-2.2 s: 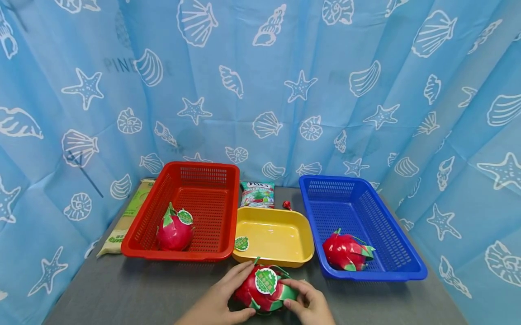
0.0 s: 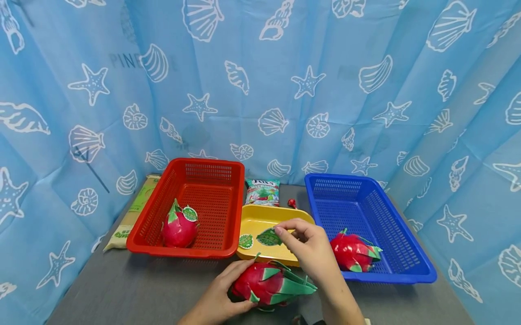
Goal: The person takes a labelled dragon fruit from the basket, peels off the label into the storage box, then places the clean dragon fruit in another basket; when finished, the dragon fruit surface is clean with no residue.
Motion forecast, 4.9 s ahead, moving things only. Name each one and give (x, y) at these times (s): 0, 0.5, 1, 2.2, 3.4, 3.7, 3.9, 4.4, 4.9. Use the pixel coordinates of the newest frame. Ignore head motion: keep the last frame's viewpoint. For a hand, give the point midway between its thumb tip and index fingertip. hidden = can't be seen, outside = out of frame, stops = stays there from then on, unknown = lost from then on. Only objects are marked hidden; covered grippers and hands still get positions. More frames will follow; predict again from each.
dragon fruit: (266, 285) (265, 284) hidden (265, 286) (265, 286) (265, 286) (265, 286) (264, 288) (265, 301)
round green sticker label: (270, 237) (263, 195) (255, 209) (254, 228) stops
right hand: (280, 230) (274, 190) (266, 205) (268, 210) (393, 230) (426, 250) (433, 263) (435, 269) (435, 269)

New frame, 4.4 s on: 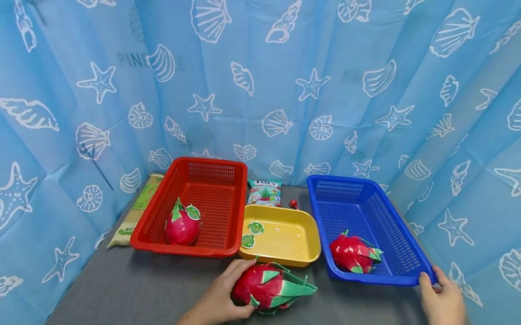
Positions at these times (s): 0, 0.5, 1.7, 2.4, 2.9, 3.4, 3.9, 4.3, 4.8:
dragon fruit: (266, 287) (267, 300) (345, 261) (387, 206) (356, 204) (347, 218) stops
left hand: (263, 284) (263, 291) (326, 254) (375, 204) (353, 203) (346, 215) (346, 218) (349, 218) (338, 221)

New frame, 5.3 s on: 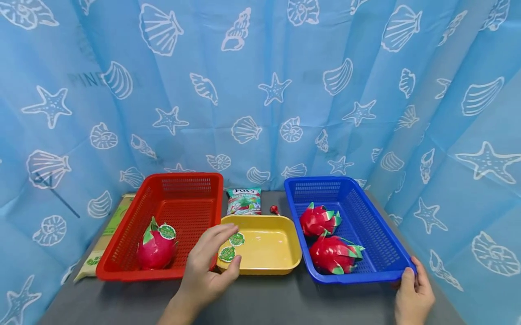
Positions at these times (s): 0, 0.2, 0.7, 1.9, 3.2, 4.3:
left hand: (244, 244) (211, 252) (109, 269) (111, 265) stops
right hand: (415, 261) (415, 261) (416, 262) (401, 255) (243, 209) (183, 254)

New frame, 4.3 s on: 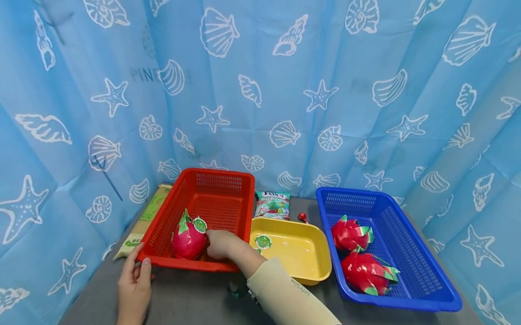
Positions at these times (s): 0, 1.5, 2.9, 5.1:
dragon fruit: (190, 238) (186, 241) (195, 239) (274, 315)
round green sticker label: (199, 225) (199, 237) (186, 235) (278, 302)
right hand: (212, 249) (217, 232) (224, 225) (316, 317)

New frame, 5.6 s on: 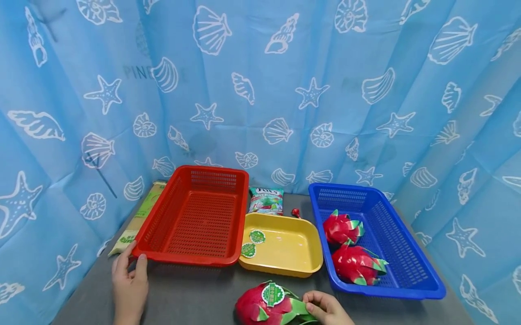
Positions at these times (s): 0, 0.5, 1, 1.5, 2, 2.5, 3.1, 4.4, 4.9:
round green sticker label: (273, 294) (271, 297) (271, 300) (272, 301) (271, 300) (273, 304) (274, 307) (277, 305) (280, 259)
left hand: (142, 247) (164, 250) (235, 282) (260, 306) stops
right hand: (309, 306) (307, 303) (307, 303) (307, 303) (307, 303) (301, 300) (281, 293) (284, 290) (291, 252)

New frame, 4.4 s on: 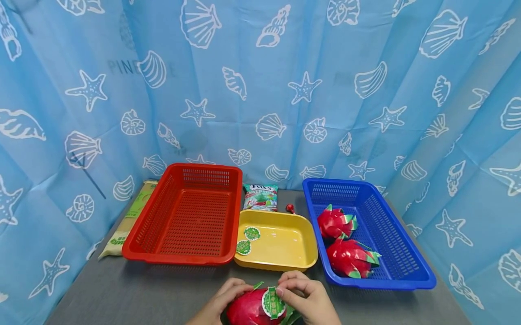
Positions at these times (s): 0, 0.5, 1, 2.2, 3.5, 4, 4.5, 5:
dragon fruit: (257, 309) (259, 309) (258, 309) (243, 308) stops
round green sticker label: (274, 302) (276, 257) (271, 230) (258, 251) stops
left hand: (258, 306) (256, 306) (256, 306) (240, 301) stops
right hand: (281, 287) (287, 249) (283, 227) (268, 248) (287, 228) (328, 231) (391, 245) (430, 269)

